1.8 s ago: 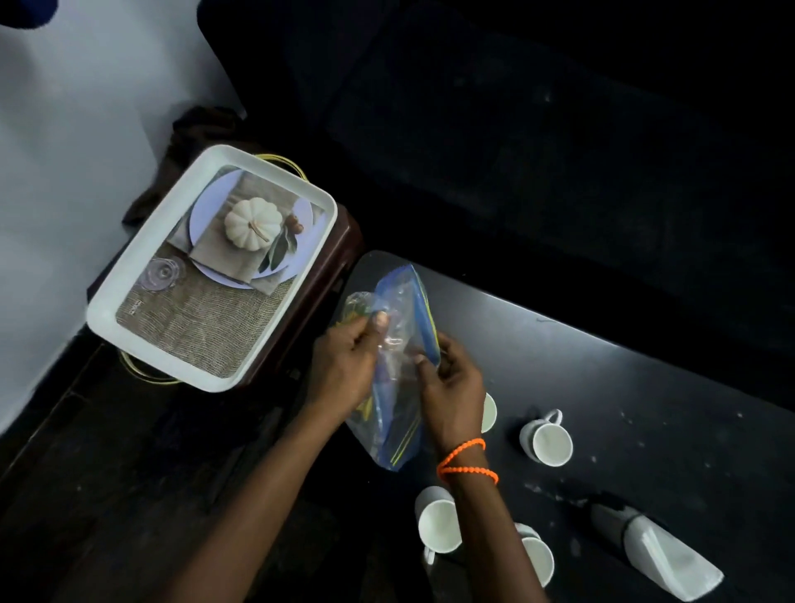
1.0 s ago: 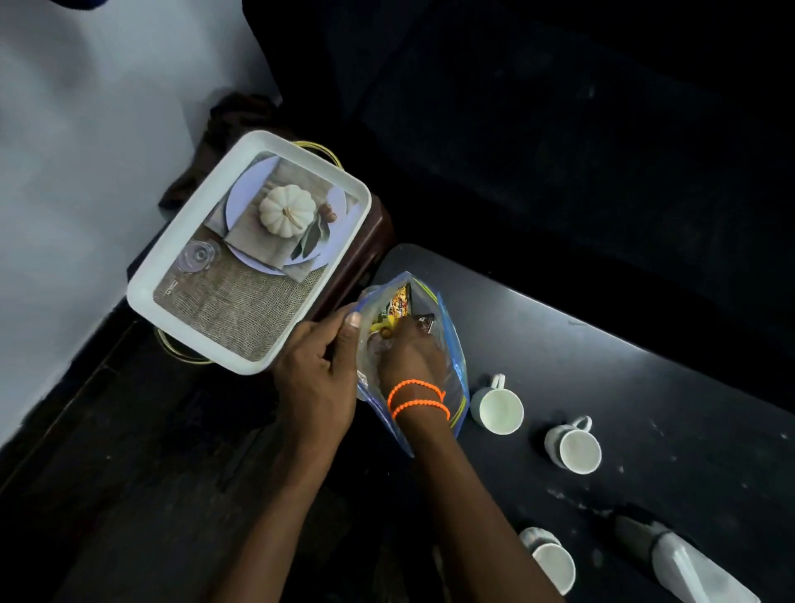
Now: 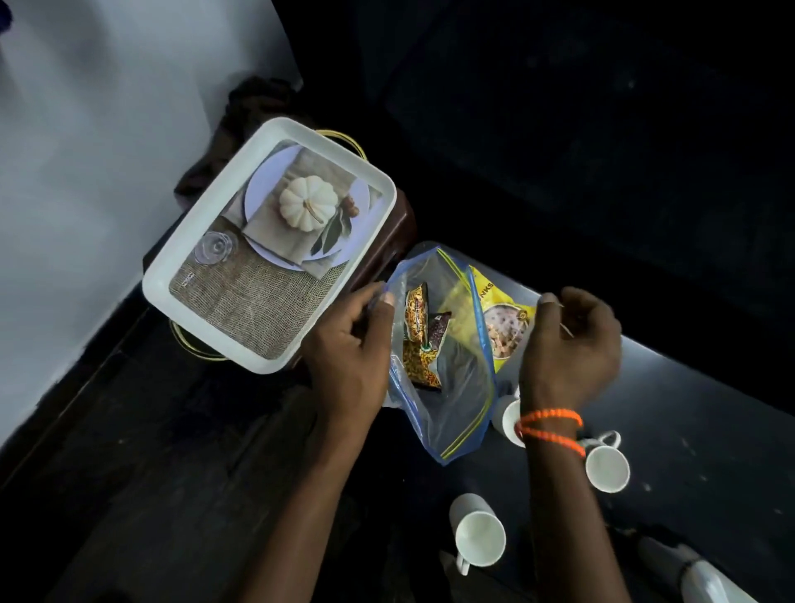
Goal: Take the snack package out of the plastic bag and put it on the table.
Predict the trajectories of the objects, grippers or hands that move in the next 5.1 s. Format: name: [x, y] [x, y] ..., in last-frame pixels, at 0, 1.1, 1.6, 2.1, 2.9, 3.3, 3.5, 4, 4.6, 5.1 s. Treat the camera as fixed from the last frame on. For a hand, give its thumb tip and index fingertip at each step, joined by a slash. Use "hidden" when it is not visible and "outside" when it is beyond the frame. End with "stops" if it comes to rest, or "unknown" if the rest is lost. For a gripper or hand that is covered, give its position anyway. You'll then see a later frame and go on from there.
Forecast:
clear zip bag with blue rim: [441, 352] [396, 355] [407, 357] [388, 357] [316, 415] [317, 421] [372, 397] [513, 336] [619, 390] outside
green snack packet: [417, 313] [499, 305] [486, 313] stops
brown mixture snack packet: [426, 354] [401, 341] [397, 341] [378, 323] [481, 329] [430, 359] [432, 363] [438, 373] stops
left hand: [382, 298]/[383, 284] [324, 308]/[327, 292] [348, 316]/[350, 300] [321, 326]/[323, 305] [245, 339]/[265, 331] [244, 331]/[248, 342] unknown
right hand: [555, 295]/[566, 288] [496, 317]/[504, 311] [441, 311]/[439, 299] [373, 332]/[384, 313] [475, 342]/[482, 331] [440, 357]/[467, 347] unknown

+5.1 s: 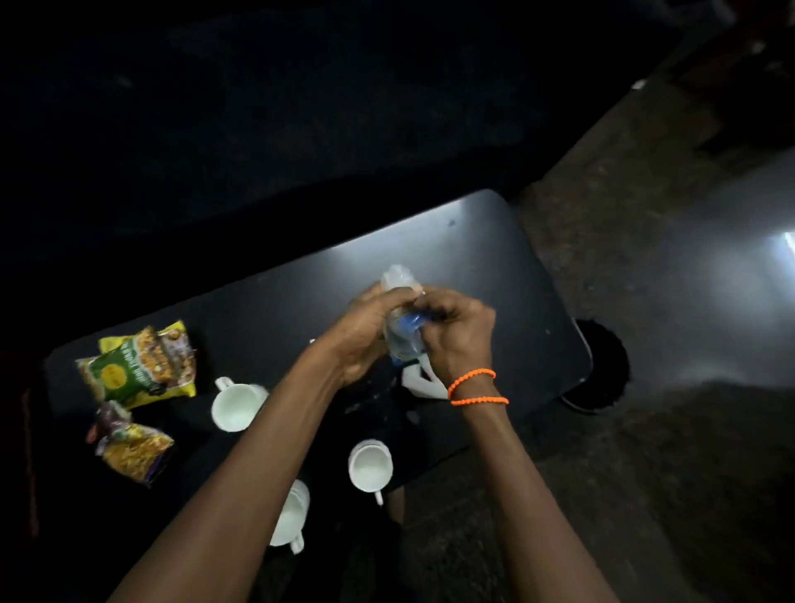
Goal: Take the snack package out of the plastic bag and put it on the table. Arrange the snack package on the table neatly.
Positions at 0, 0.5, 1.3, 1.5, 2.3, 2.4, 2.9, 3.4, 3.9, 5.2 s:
clear zip bag with blue rim: [404, 321] [544, 349] [632, 358] [627, 382] hidden hidden hidden hidden hidden hidden
green snack packet: [125, 369] [125, 369] [125, 369] [125, 369] [125, 369] [125, 369] [125, 369] [125, 369] [125, 369] [257, 264]
brown mixture snack packet: [129, 444] [129, 444] [129, 444] [129, 444] [129, 444] [129, 444] [108, 445] [227, 309] [250, 308] [250, 316]
left hand: [408, 287]/[422, 299] [543, 344]/[556, 327] [639, 367]/[652, 360] [597, 346]/[614, 342] [111, 359]/[120, 349] [71, 408]/[77, 397] [55, 430]/[101, 424] [211, 306]/[211, 299] [247, 327]/[230, 291] [239, 248]/[240, 243]
right hand: [420, 324]/[409, 308] [534, 384]/[558, 314] [646, 420]/[682, 367] [633, 399]/[663, 361] [220, 334]/[216, 300] [162, 375]/[158, 360] [96, 460]/[110, 426] [223, 314]/[245, 298] [263, 329]/[258, 290] [259, 286]/[279, 254]

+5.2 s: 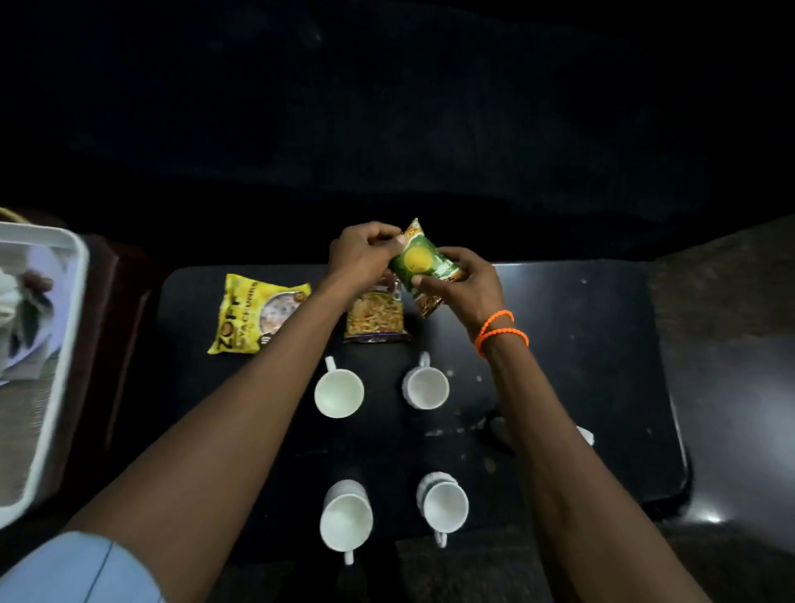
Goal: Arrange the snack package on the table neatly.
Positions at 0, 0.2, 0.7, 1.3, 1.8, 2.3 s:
green snack packet: [424, 265] [455, 288] [463, 307] [448, 296] stops
left hand: [403, 240]/[400, 235] [437, 256]/[433, 244] [462, 324]/[456, 277] [400, 265]/[395, 240] [259, 308]/[270, 277] [254, 319]/[256, 284]
right hand: [410, 285]/[433, 259] [438, 299]/[463, 287] [463, 324]/[470, 292] [435, 290]/[443, 248] [289, 318]/[286, 308] [274, 323]/[274, 299]

